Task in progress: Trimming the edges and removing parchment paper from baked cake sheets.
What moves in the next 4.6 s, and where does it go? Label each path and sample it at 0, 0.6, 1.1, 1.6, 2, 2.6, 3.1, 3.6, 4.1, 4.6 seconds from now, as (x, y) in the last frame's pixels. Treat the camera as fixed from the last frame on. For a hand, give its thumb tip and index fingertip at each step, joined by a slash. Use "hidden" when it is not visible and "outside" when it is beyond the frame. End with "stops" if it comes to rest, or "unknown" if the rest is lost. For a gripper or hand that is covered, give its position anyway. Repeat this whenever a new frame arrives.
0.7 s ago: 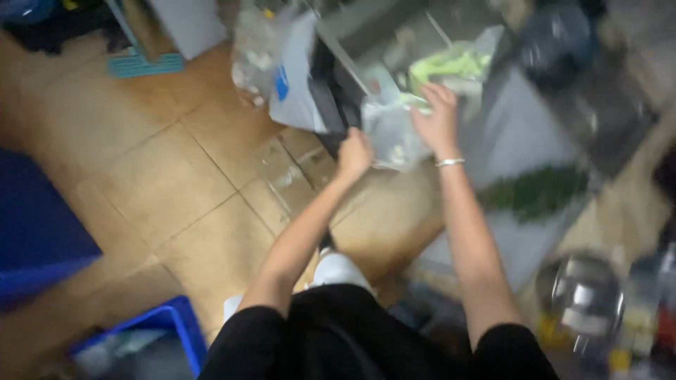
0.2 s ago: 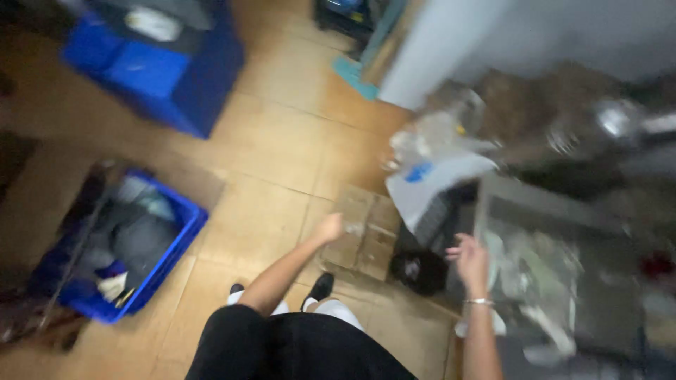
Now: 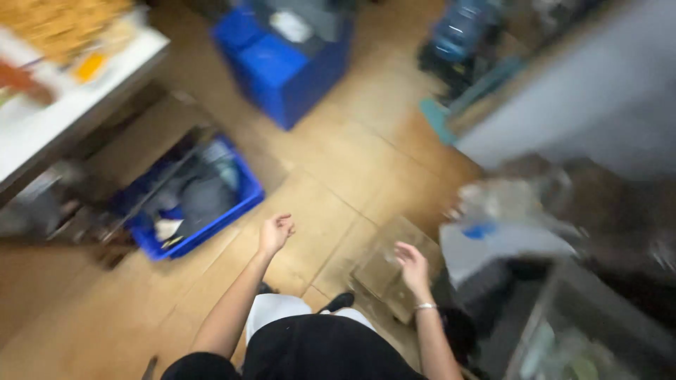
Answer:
left hand: (295, 222)/(294, 214) outside outside outside outside outside outside outside outside outside
right hand: (406, 259)/(400, 245) outside outside outside outside outside outside outside outside outside

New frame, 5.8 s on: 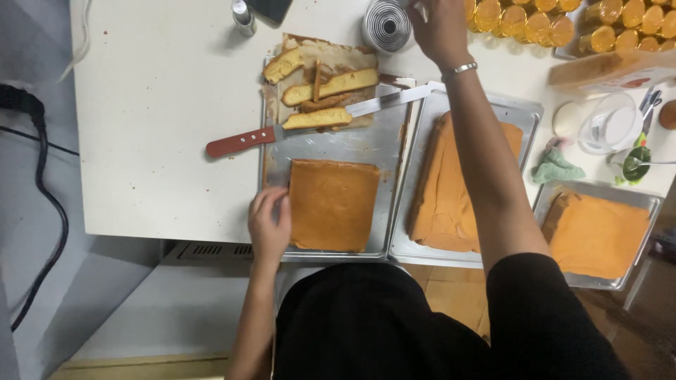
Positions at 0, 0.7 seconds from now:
left hand: (282, 198)/(281, 192) (373, 70)/(374, 73)
right hand: (411, 13)/(414, 6) (406, 188)/(410, 185)

